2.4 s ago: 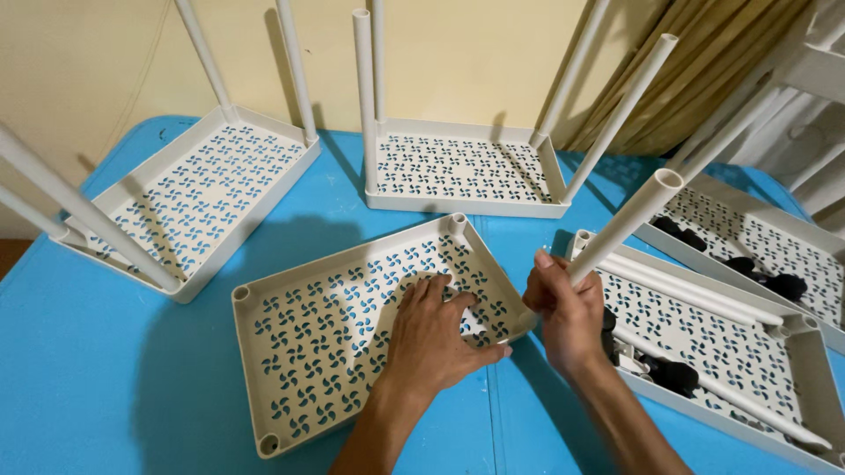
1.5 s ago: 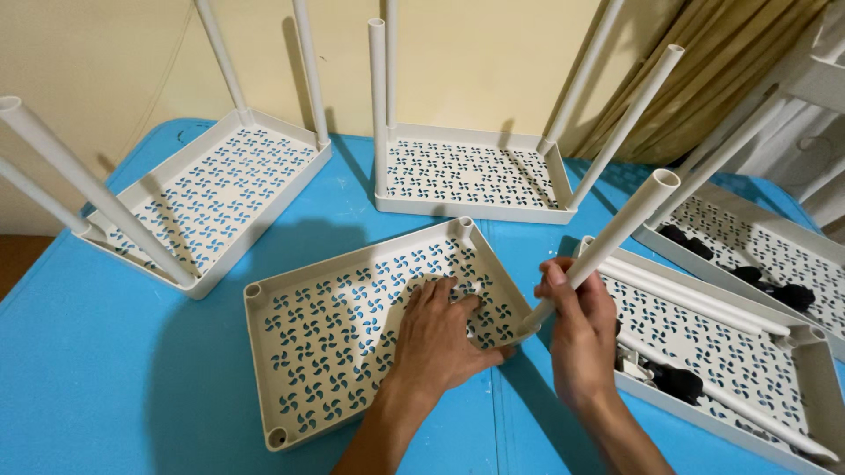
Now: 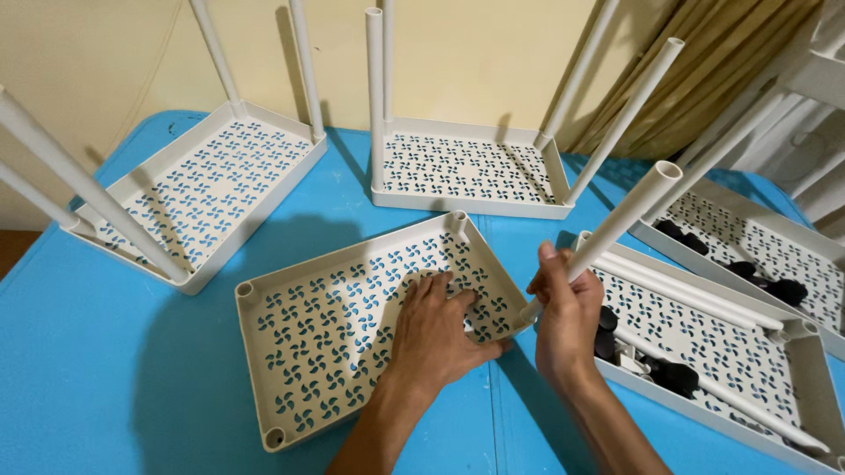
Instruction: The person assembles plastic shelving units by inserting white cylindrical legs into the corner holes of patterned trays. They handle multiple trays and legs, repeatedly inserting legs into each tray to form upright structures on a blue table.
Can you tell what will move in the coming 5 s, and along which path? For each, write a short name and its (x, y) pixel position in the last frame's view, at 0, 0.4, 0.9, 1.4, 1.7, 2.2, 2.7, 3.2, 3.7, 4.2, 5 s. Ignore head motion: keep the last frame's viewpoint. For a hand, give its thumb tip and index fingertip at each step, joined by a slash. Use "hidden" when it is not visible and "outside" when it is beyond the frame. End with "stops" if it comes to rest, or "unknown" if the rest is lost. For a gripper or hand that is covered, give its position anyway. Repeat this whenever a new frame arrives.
right hand: (548, 246)/(550, 282) (538, 257)/(558, 294) (539, 271)/(565, 294) (552, 244)/(546, 280) (545, 245)/(553, 286) (539, 261)/(565, 289) (545, 269)/(565, 283) (548, 257)/(545, 268) (542, 236)/(549, 278) (540, 249)/(563, 282) (550, 265)/(581, 275)

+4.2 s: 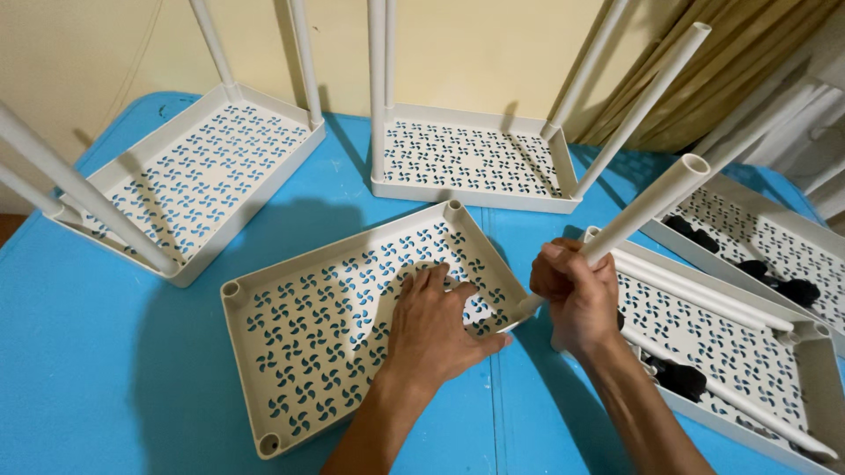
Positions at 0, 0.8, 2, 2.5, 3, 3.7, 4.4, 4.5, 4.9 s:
white patterned plastic tray: (364, 322) (367, 321) (370, 312) (373, 322) (386, 325) (376, 323) stops
white cylindrical leg: (611, 235) (612, 229) (607, 263) stops
white cylindrical leg: (685, 293) (685, 293) (681, 301) (700, 327) (431, 359) (60, 425) (190, 346) (195, 340) (226, 330)
left hand: (503, 344)/(473, 290) (504, 345)/(472, 289) (509, 342)/(474, 286) (518, 327)/(487, 285) (420, 316)/(446, 323) (72, 333)/(155, 317) (237, 368)/(272, 386) (238, 366)/(270, 389) (249, 361)/(278, 393)
right hand: (549, 249)/(573, 283) (560, 266)/(591, 277) (665, 299)/(672, 275) (699, 344)/(706, 328) (456, 423)/(453, 368) (383, 411)/(375, 377) (387, 400)/(382, 379) (386, 397)/(384, 380) (382, 396)/(384, 380)

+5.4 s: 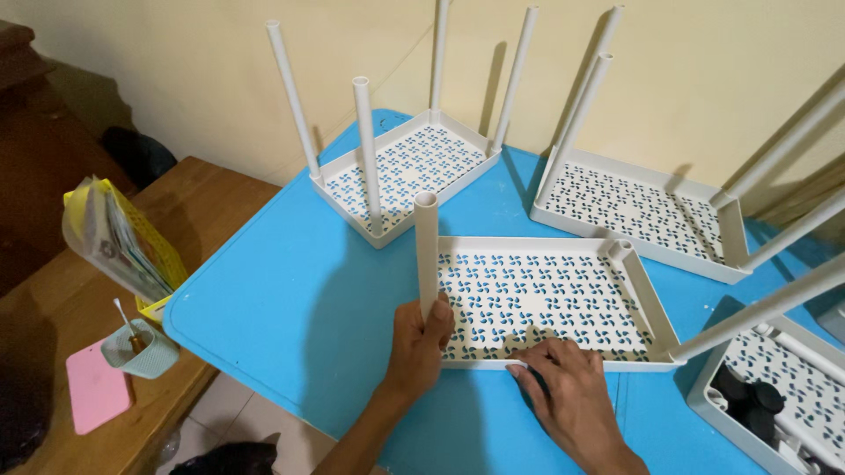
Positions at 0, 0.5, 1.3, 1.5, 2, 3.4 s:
white patterned plastic tray: (539, 303) (555, 300) (557, 293) stops
white cylindrical leg: (428, 280) (444, 265) (442, 232) (445, 230) (453, 243) (446, 235)
left hand: (438, 303)/(435, 342) (448, 288)/(446, 322) (434, 267)/(450, 251) (423, 260)/(442, 240) (472, 246)/(469, 281) (480, 258)/(464, 259)
right hand: (517, 373)/(520, 365) (519, 363)/(523, 354) (513, 346)/(519, 336) stops

